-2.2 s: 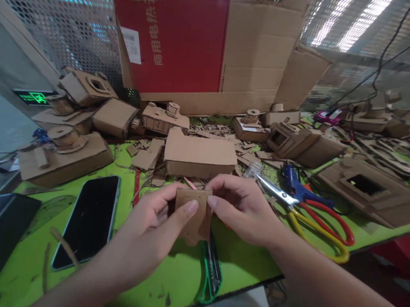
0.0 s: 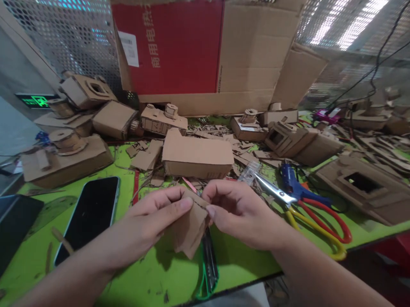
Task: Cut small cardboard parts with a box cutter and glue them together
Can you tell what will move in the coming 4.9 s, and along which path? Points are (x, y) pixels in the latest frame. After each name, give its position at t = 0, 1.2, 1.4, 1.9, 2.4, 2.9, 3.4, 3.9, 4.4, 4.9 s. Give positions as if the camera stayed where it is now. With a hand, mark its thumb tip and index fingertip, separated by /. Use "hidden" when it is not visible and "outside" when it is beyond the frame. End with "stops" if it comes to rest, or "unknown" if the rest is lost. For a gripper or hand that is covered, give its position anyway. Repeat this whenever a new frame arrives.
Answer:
small cardboard frame piece: (191, 223) (194, 195) (198, 187) (200, 185) (198, 186) (201, 188) (198, 190) (197, 187) (184, 181) (187, 183)
left hand: (197, 200)/(207, 199) (193, 185)/(191, 191) (203, 200)/(192, 193) (203, 203)/(194, 195) (201, 206)/(192, 196) (202, 215)/(196, 196) (196, 205)/(195, 201) (197, 205)/(189, 197) (187, 190)/(187, 186) (192, 186)/(194, 189)
right hand: (199, 218)/(208, 214) (194, 197)/(202, 187) (198, 190)/(207, 183) (197, 189)/(206, 183) (198, 189)/(206, 184) (193, 198)/(197, 184) (187, 204)/(189, 188) (189, 192)/(187, 185) (189, 196)/(195, 192) (185, 206)/(192, 194)

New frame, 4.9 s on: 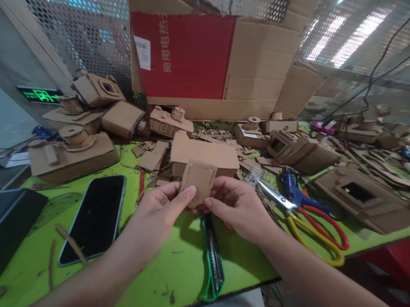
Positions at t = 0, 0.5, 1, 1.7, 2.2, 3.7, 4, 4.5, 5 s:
small cardboard frame piece: (197, 183) (197, 179) (195, 180) (189, 190) (190, 191) (192, 191) (196, 194) (204, 199) (201, 188)
left hand: (204, 187)/(204, 190) (207, 191)/(202, 191) (214, 198)/(210, 187) (208, 191)/(203, 186) (211, 191)/(208, 185) (213, 194)/(201, 182) (214, 197)/(203, 189) (215, 197)/(212, 193) (206, 190)/(205, 185)
right hand: (196, 205)/(201, 195) (199, 201)/(206, 190) (201, 201)/(209, 191) (203, 202)/(204, 205) (208, 198)/(208, 203) (205, 200)/(208, 197) (208, 200)/(209, 199) (213, 195)/(216, 198) (203, 197)/(208, 199)

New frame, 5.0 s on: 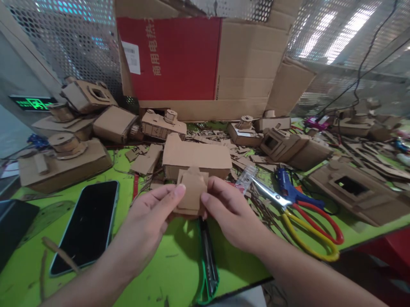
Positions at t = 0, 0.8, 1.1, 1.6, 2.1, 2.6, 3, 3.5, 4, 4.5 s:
small cardboard frame piece: (192, 191) (183, 187) (182, 206) (176, 205) (169, 203) (184, 193) (178, 196) (182, 201) (213, 241) (217, 234)
small rectangular cardboard cutout: hidden (193, 190) (202, 183) (207, 189) (195, 201) (184, 220) (171, 244) (236, 201) (238, 210) (238, 210)
left hand: (195, 193)/(196, 188) (195, 193)/(189, 185) (208, 208)/(194, 199) (194, 188)/(194, 192) (191, 186)/(188, 192) (191, 191)/(187, 196) (178, 177)/(174, 183) (181, 177)/(179, 184) (229, 233)/(225, 233) (217, 223)/(216, 227)
right hand: (194, 200)/(199, 202) (198, 203)/(206, 167) (208, 191)/(202, 191) (203, 195)/(199, 193) (209, 201)/(192, 193) (198, 213)/(181, 209) (187, 243)/(168, 244) (258, 210)/(234, 195) (228, 247)/(218, 242) (231, 234)/(236, 268)

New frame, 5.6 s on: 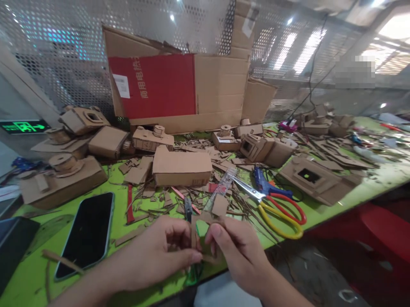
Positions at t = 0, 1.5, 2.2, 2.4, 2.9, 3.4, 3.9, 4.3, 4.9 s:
small cardboard frame piece: (204, 235) (193, 195) (192, 197) (193, 196) (192, 194) (189, 189) (189, 190) (193, 194) (187, 190)
blue hot glue gun: (261, 182) (255, 191) (233, 195) (237, 196) (243, 199) (236, 216) (239, 211) (244, 203) (239, 216)
left hand: (207, 258)/(197, 258) (194, 200)/(188, 204) (194, 204)/(190, 203) (193, 204)/(189, 204) (191, 200)/(186, 201) (189, 196)/(183, 197) (190, 198)/(184, 199) (192, 203)/(187, 203) (188, 197)/(182, 202)
right hand: (213, 226)/(209, 251) (252, 199)/(248, 202) (228, 199)/(232, 208) (232, 198)/(238, 208) (238, 204)/(246, 212) (232, 218)/(240, 224) (235, 216)/(235, 215) (236, 206)/(246, 215) (235, 219)/(234, 223)

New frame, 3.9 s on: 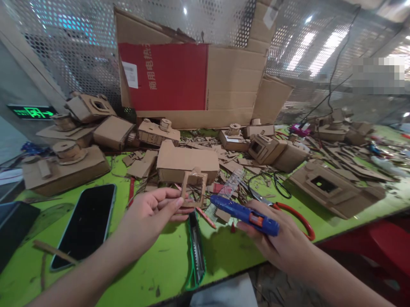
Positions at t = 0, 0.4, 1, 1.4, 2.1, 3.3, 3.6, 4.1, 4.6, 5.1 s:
small cardboard frame piece: (194, 188) (198, 193) (192, 188) (195, 193) (199, 198) (195, 190) (196, 188) (195, 188) (199, 196) (203, 204)
blue hot glue gun: (246, 215) (252, 207) (245, 221) (253, 209) (247, 210) (245, 220) (247, 219) (250, 220) (262, 204) (255, 200)
left hand: (196, 197)/(187, 197) (197, 203)/(190, 202) (194, 196)/(185, 200) (200, 204)/(193, 212) (201, 210)/(198, 215) (197, 203)/(193, 209) (195, 203)/(192, 209) (195, 203)/(193, 207) (200, 211)/(195, 218) (203, 217)/(195, 225)
right hand: (243, 221)/(242, 219) (245, 210)/(254, 221) (241, 224)/(241, 228) (245, 217)/(240, 223) (239, 216)/(247, 230) (234, 227)/(245, 240) (239, 223)/(250, 237) (242, 227)/(248, 238) (252, 211)/(257, 227) (245, 206)/(258, 223)

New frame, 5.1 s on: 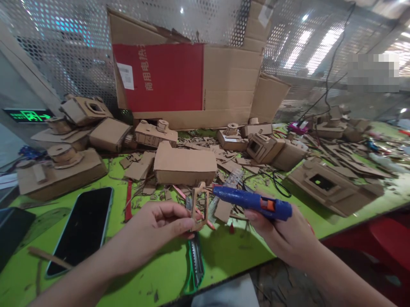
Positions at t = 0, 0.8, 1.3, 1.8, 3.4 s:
small cardboard frame piece: (201, 206) (196, 188) (192, 169) (189, 157) (189, 158)
blue hot glue gun: (253, 201) (282, 200) (283, 204) (281, 199) (279, 196)
left hand: (201, 220)/(193, 228) (192, 205)/(187, 205) unknown
right hand: (243, 208)/(256, 224) (277, 204)/(279, 207) (280, 211)/(279, 208) (283, 210)/(280, 195) (284, 208)/(278, 191)

